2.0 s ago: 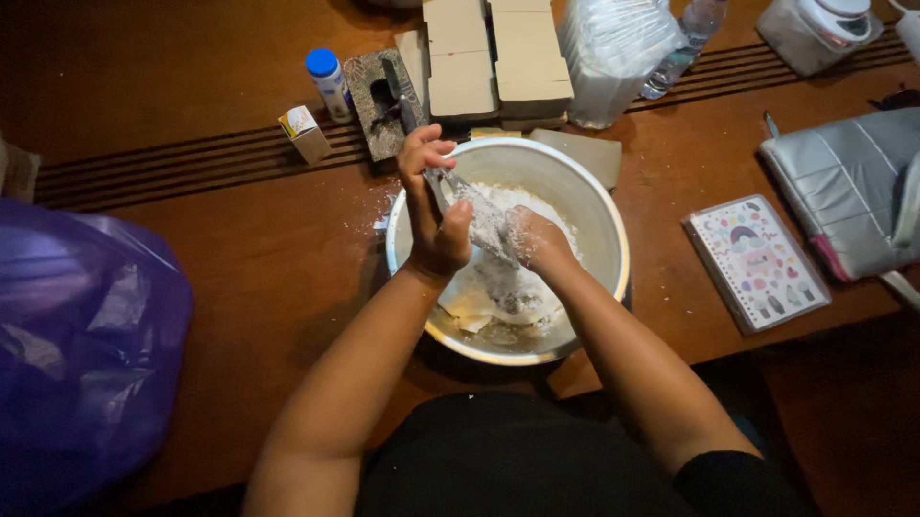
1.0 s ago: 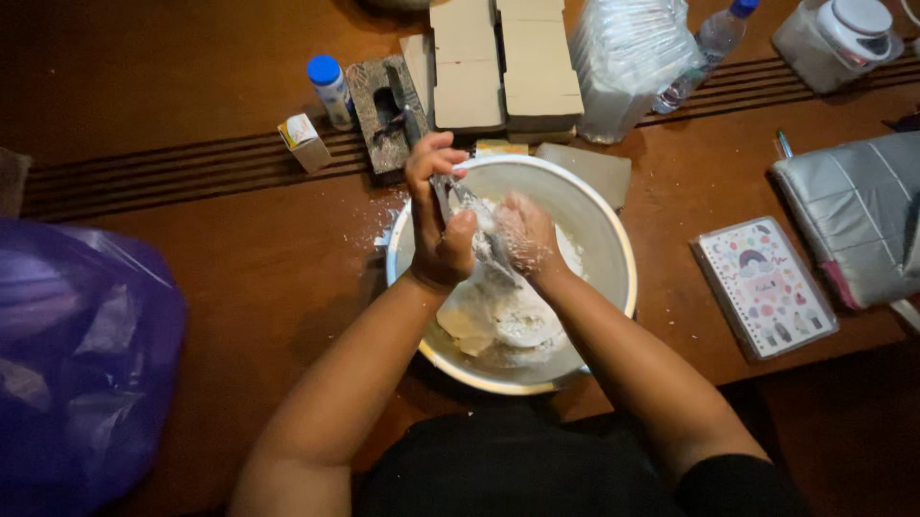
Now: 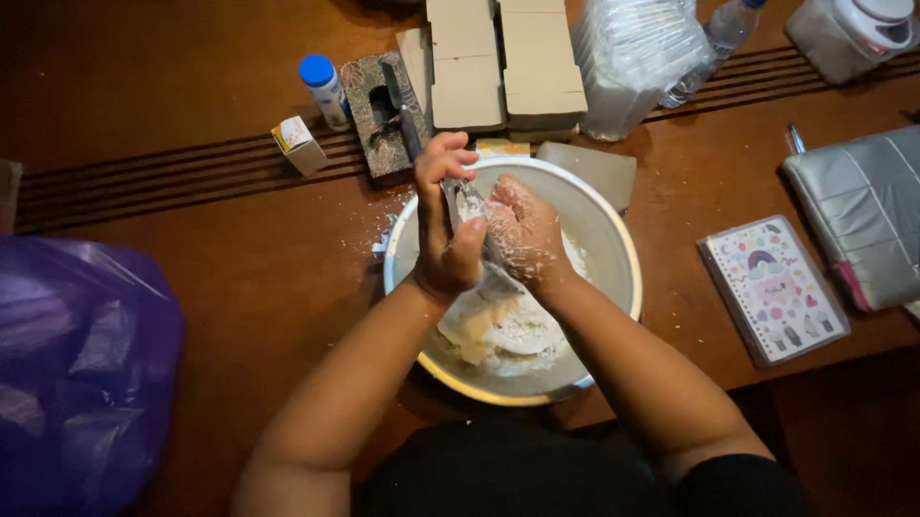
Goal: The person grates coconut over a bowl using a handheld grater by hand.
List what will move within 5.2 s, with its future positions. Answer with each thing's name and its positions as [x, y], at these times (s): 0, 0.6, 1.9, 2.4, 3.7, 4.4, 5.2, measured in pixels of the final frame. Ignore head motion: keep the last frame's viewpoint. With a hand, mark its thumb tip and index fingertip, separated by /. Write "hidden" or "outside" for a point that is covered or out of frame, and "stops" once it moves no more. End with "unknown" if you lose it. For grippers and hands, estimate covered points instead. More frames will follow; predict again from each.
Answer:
metal handheld grater: [469, 223] [484, 242] [465, 221] [468, 222] [475, 241] [473, 230] [473, 217]
small white coconut piece: [486, 214] [507, 238] [481, 215] [481, 213] [496, 252] [496, 243] [485, 216]
left hand: [476, 224]/[461, 177] [469, 220]/[453, 168] [472, 228]/[452, 168] [474, 229]/[454, 180] [464, 223]/[443, 175] [456, 222]/[436, 176] [475, 227]/[459, 182]
right hand: [501, 216]/[507, 225] [509, 223]/[510, 228] [498, 214]/[495, 223] [493, 210]/[490, 218] [501, 236]/[500, 237] [496, 232]/[495, 230] [492, 217]/[492, 211]

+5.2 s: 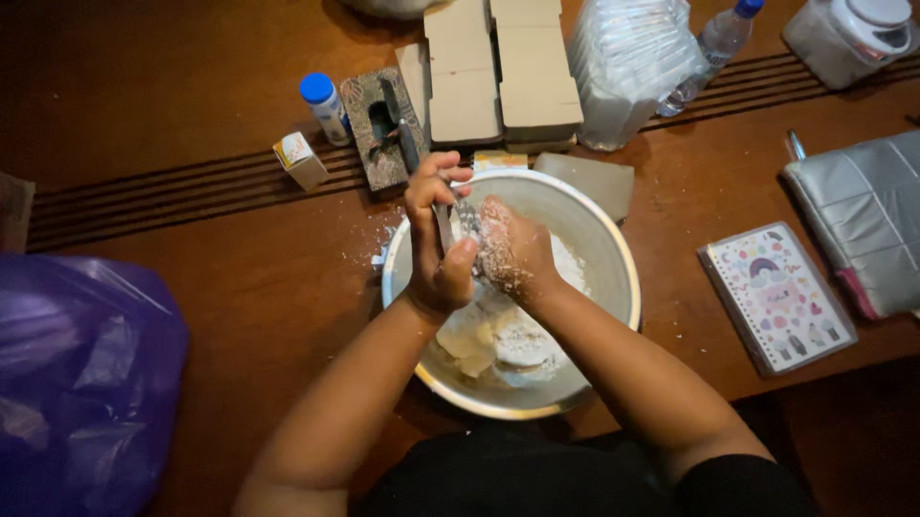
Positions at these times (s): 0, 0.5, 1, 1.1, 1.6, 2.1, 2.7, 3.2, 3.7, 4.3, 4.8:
metal handheld grater: [464, 234] [462, 236] [468, 249] [474, 252] [473, 254] [473, 257] [464, 245] [463, 239] [465, 239] [470, 252] [473, 255]
small white coconut piece: [483, 230] [480, 231] [483, 225] [523, 265] [526, 274] [505, 267] [478, 235] [480, 234] [479, 224] [515, 257] [518, 261]
left hand: [467, 244]/[450, 200] [465, 244]/[444, 199] [461, 249]/[442, 204] [457, 252]/[438, 206] [448, 244]/[428, 200] [462, 253]/[439, 208] [463, 252]/[443, 211] [467, 251]/[446, 207] [467, 248]/[446, 206] [449, 246]/[428, 203] [452, 249]/[434, 208]
right hand: [490, 231]/[490, 225] [489, 231]/[489, 221] [489, 218]/[491, 213] [500, 223]/[503, 228] [502, 252]/[505, 251] [503, 252]/[503, 253] [491, 243]/[493, 244] [494, 238]/[493, 234] [486, 236]/[490, 231] [509, 242]/[506, 247] [504, 243]/[504, 242]

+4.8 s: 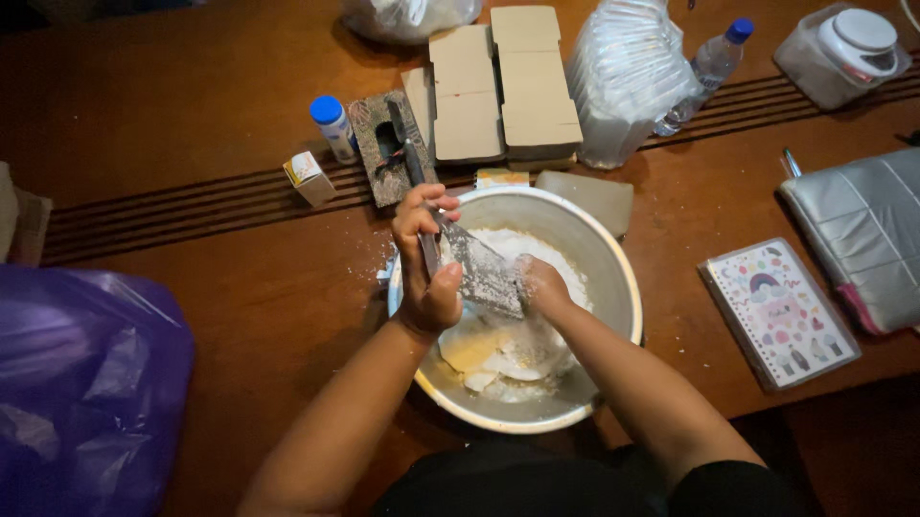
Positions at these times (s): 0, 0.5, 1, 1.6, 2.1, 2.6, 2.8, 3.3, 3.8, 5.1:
small white coconut piece: [519, 274] [521, 281] [526, 280] [526, 281] [492, 261] [496, 270] [528, 286] [517, 283] [512, 276] hidden
right hand: [505, 258]/[506, 256] [513, 269]/[513, 268] [528, 266]/[527, 268] [527, 270]/[524, 271] [499, 267]/[496, 266] [500, 269]/[498, 267] [518, 280]/[512, 271] [507, 277]/[508, 275] [508, 270]/[508, 274] [536, 254]/[541, 261]

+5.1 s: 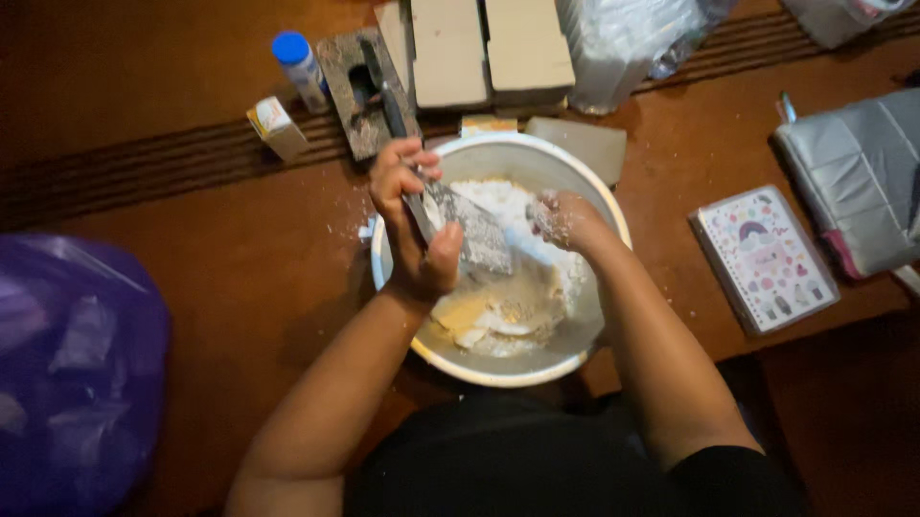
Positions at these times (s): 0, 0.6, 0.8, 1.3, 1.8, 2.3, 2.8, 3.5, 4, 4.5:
metal handheld grater: [463, 230] [467, 256] [467, 256] [470, 263] [462, 260] [475, 261] [475, 262] [469, 265] [466, 261] [465, 255]
curved white coconut chunk: [460, 312] [460, 312] [474, 336] [474, 335] [499, 338] [522, 258] [554, 210] [537, 208] [527, 268] [500, 261]
left hand: [450, 227]/[417, 184] [452, 237]/[420, 195] [452, 234]/[419, 192] [456, 242]/[424, 197] [431, 232]/[400, 193] [441, 235]/[410, 192] [445, 238]/[416, 198] stops
right hand: [530, 216]/[535, 224] [466, 295]/[470, 287] [493, 313]/[497, 306] [466, 311]/[474, 311] [520, 312]/[520, 309] [550, 229]/[536, 233] [562, 221]/[545, 220] [543, 198]/[551, 179] [548, 230]/[536, 220] [496, 244]/[502, 247]

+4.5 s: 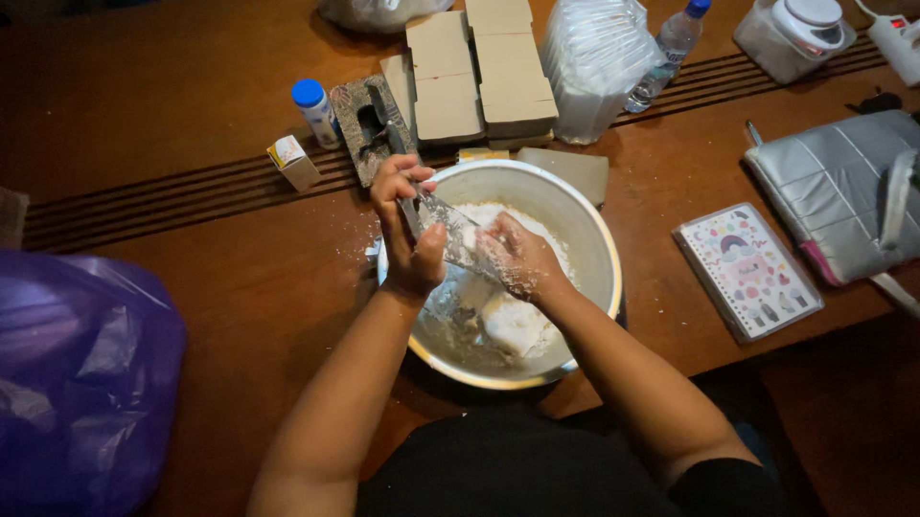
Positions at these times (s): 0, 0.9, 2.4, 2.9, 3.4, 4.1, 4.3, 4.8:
metal handheld grater: [456, 236] [461, 227] [458, 229] [459, 224] [465, 214] [458, 204] [465, 211] [460, 218]
curved white coconut chunk: [489, 247] [485, 244] [488, 253] [504, 257] [517, 255] [479, 240] [521, 274] [513, 268]
left hand: [437, 227]/[412, 188] [462, 227]/[438, 189] [442, 223]/[418, 185] [446, 221]/[425, 182] [450, 214]/[431, 172] [456, 208]/[441, 163] [447, 210]/[431, 165] [447, 214]/[428, 170]
right hand: [485, 241]/[491, 245] [488, 233]/[490, 231] [486, 243]/[482, 232] [495, 239]/[499, 235] [498, 238]/[503, 236] [497, 249]/[494, 243] [507, 263]/[509, 259] [505, 250]/[508, 252]

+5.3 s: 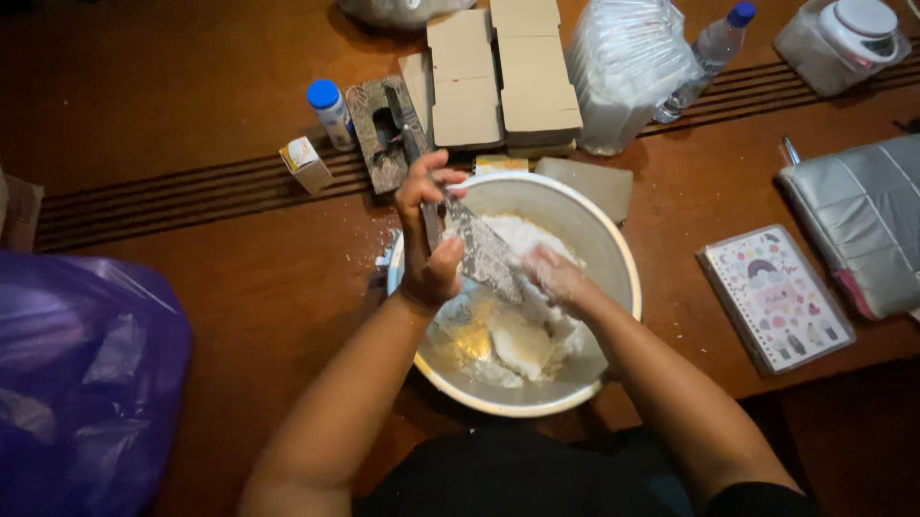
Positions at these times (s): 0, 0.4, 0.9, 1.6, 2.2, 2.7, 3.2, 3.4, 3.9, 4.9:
metal handheld grater: [476, 247] [477, 245] [477, 246] [476, 235] [476, 239] [472, 244] [449, 255] [445, 251] [455, 250] [455, 243]
curved white coconut chunk: [529, 277] [530, 275] [527, 266] [501, 238] [506, 242] [518, 271] [517, 275] [453, 247] [458, 240] [470, 263]
left hand: [456, 234]/[438, 188] [455, 234]/[437, 187] [454, 234]/[436, 184] [461, 227]/[440, 182] [445, 223]/[430, 173] [437, 233]/[416, 184] [406, 253]/[380, 208] [428, 255]/[401, 206] [435, 249]/[413, 200] [438, 245]/[411, 203]
right hand: [518, 261]/[524, 267] [507, 246]/[510, 244] [516, 259]/[523, 265] [507, 243]/[508, 241] [504, 242]/[508, 241] [498, 262]/[508, 262] [498, 266]/[507, 267] [477, 261]/[486, 259] [473, 259]/[484, 253] [492, 275]/[498, 278]

